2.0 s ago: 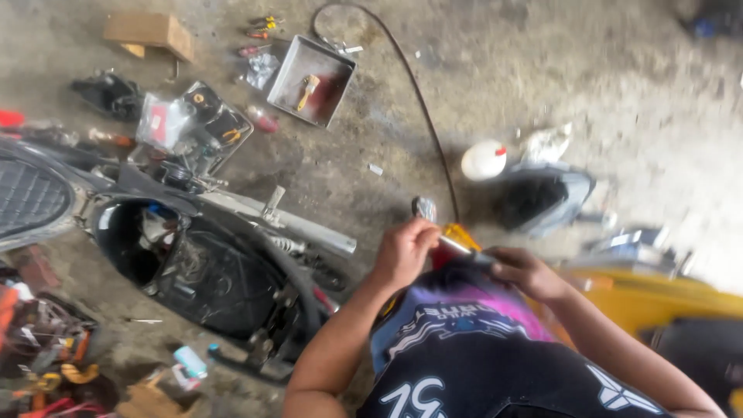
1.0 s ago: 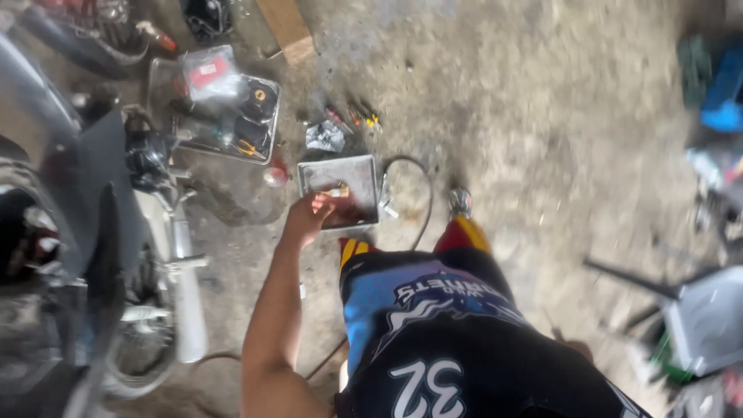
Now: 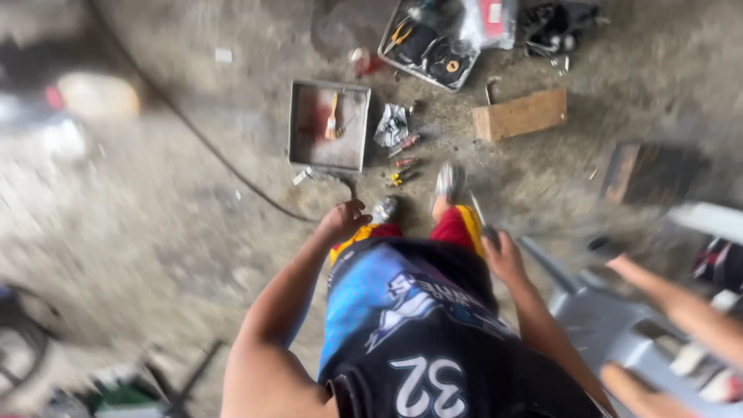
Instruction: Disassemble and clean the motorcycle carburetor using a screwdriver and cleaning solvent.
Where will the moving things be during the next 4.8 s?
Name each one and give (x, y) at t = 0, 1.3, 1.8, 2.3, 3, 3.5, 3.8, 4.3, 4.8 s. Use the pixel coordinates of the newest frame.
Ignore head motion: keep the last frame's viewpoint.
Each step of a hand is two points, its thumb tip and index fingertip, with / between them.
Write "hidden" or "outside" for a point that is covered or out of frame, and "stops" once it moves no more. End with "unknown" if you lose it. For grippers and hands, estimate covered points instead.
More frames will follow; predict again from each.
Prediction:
silver metal carburetor: (352, 211) (375, 134) (351, 144) (337, 144) (335, 149) stops
large dark-handled screwdriver: (485, 224) (398, 109) (349, 126) (373, 150) (365, 154) stops
left hand: (370, 218)/(360, 207) (386, 139)/(375, 123) (341, 143)/(349, 136) (321, 146)/(337, 132) (319, 154)/(330, 140) stops
right hand: (477, 240)/(487, 239) (405, 129)/(399, 119) (352, 142)/(353, 137) (381, 157)/(376, 144) (374, 154)/(370, 151) (374, 155)/(369, 154) (374, 156)/(370, 151) (372, 155)/(371, 152) (375, 155)/(366, 147)

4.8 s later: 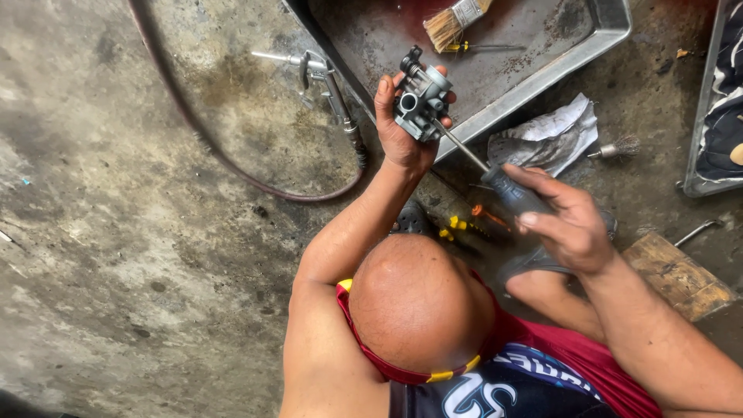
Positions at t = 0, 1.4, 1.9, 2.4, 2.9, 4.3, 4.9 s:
silver metal carburetor: (421, 98) (424, 106) (431, 111) (413, 110) (420, 122) (422, 104) (416, 103)
large dark-handled screwdriver: (490, 173) (489, 176) (497, 174) (554, 174) stops
small yellow-handled screwdriver: (478, 48) (478, 48) (478, 48) hidden hidden (502, 145) (491, 155)
left hand: (386, 81)/(420, 71) (386, 84)/(435, 81) (396, 88)/(422, 92) (383, 83)/(426, 86) (386, 89)/(429, 96) (378, 80)/(432, 77) (373, 86)/(419, 78)
right hand: (524, 218)/(508, 171) (507, 211)/(507, 183) (516, 198)/(509, 187) (536, 210)/(536, 200) (451, 247)/(455, 224) (512, 157)/(525, 150) (503, 166)/(515, 163)

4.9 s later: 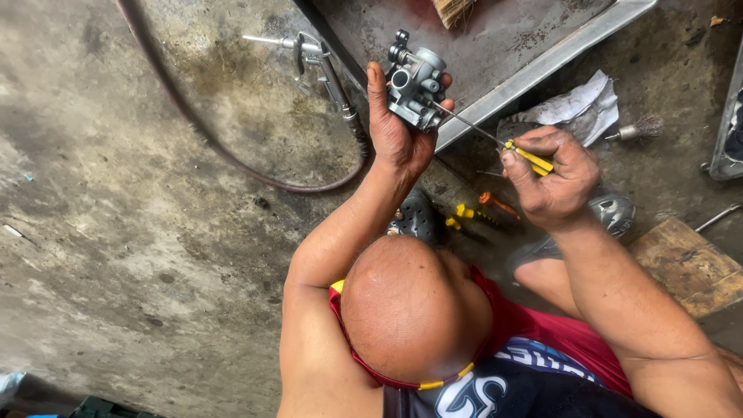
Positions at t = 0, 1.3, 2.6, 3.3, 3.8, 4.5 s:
silver metal carburetor: (416, 85) (427, 93) (439, 101) (441, 91) (437, 91) (433, 87)
small yellow-handled screwdriver: (497, 140) (477, 153) (484, 164) (487, 162) (481, 162) (478, 162)
left hand: (369, 68)/(419, 57) (408, 79)/(412, 69) (408, 91)/(426, 79) (437, 100)/(434, 89) (440, 112)/(428, 86) (439, 109)/(428, 82)
right hand: (510, 152)/(522, 149) (488, 170)/(477, 150) (494, 184)/(485, 163) (493, 181)/(484, 157) (490, 180)/(481, 153) (486, 180)/(478, 156)

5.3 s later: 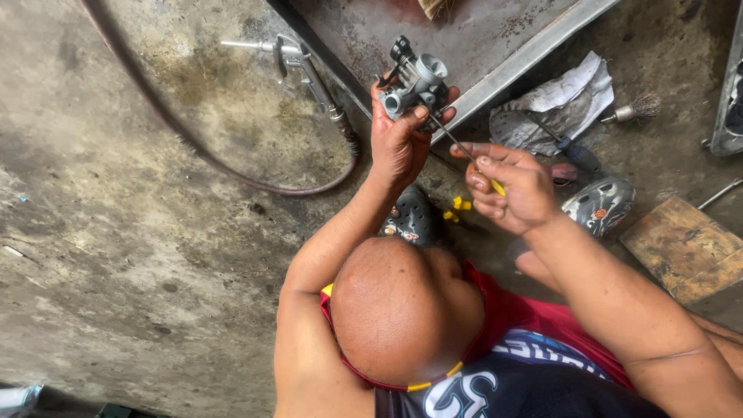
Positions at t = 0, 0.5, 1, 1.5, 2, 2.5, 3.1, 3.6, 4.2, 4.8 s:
silver metal carburetor: (414, 85) (408, 76) (409, 76) (410, 69) (411, 70) (413, 73) (404, 68) (403, 68) (403, 74) (410, 69)
small yellow-handled screwdriver: (469, 157) (466, 149) (461, 133) (462, 126) (466, 126) (468, 128) (462, 124) (458, 124) (459, 132) (477, 134)
left hand: (426, 109)/(400, 79) (420, 100)/(394, 81) (423, 96)/(393, 79) (427, 95)/(395, 71) (428, 94)/(396, 75) (429, 95)/(399, 73) (422, 94)/(392, 74) stops
right hand: (478, 165)/(457, 151) (470, 158)/(454, 138) (471, 145)/(455, 120) (466, 142)/(455, 111) (475, 144)/(462, 113) (473, 141)/(460, 117) (468, 144)/(453, 114) (465, 143)/(452, 112) (468, 143)/(455, 114) (487, 143)/(465, 123)

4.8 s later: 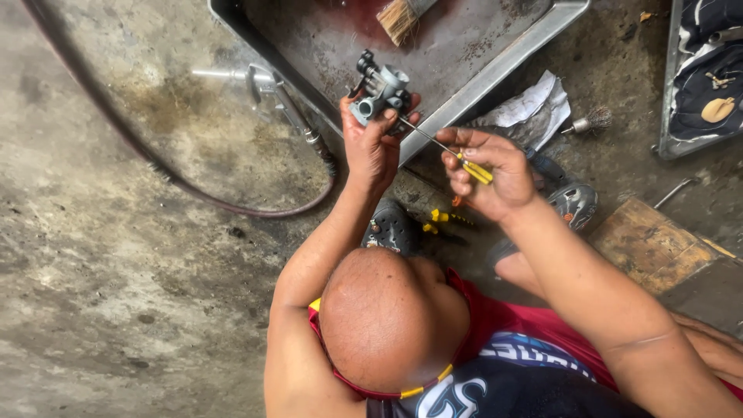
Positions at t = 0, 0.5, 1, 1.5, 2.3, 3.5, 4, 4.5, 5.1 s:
silver metal carburetor: (381, 92) (382, 93) (390, 98) (393, 94) (396, 94) (371, 86) (366, 89) (360, 90) (369, 91)
small yellow-handled screwdriver: (448, 151) (450, 156) (448, 167) (451, 125) (441, 121) (426, 161) (430, 161) (420, 164) (447, 164)
left hand: (394, 113)/(367, 97) (395, 115)/(368, 96) (402, 118)/(374, 99) (387, 121)/(373, 94) (391, 123)/(371, 95) (338, 85)/(351, 83) (356, 98)/(341, 85) (370, 107)/(336, 87) (341, 97)/(346, 71)
right hand: (458, 159)/(436, 141) (463, 161)/(437, 142) (447, 160)/(427, 168) (434, 130)/(437, 130) (419, 114)/(425, 121) (428, 173)/(418, 148) (432, 167)/(416, 158) (420, 169)/(405, 163) (438, 173)/(429, 151)

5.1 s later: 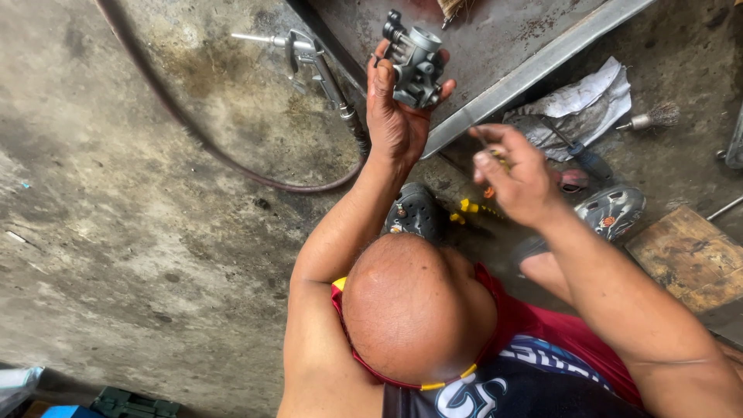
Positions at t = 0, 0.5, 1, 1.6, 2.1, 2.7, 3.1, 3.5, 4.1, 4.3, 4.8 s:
silver metal carburetor: (413, 63) (415, 64) (416, 67) (407, 63) (417, 63) (411, 77) (423, 88) (424, 89) (398, 86) (383, 86) (348, 62)
small yellow-handled screwdriver: (488, 149) (467, 145) (471, 146) (471, 135) (522, 149) (512, 178) stops
left hand: (384, 66)/(390, 39) (399, 67)/(389, 47) (418, 81)/(390, 48) (404, 72)/(381, 52) (408, 71)/(402, 51) (407, 78)/(410, 77) (393, 79)/(411, 52) (392, 73)/(416, 62) (372, 47)/(396, 47) (365, 56)/(386, 53) (313, 47)/(358, 38)
right hand: (477, 157)/(470, 134) (469, 153)/(451, 151) (477, 154)/(454, 151) (475, 145)/(463, 123) (512, 155)/(509, 130) (553, 186)/(554, 177) (532, 199)/(531, 177) (578, 177)/(590, 159) (593, 181)/(602, 175) (611, 194)/(607, 198) (508, 109)/(515, 88)

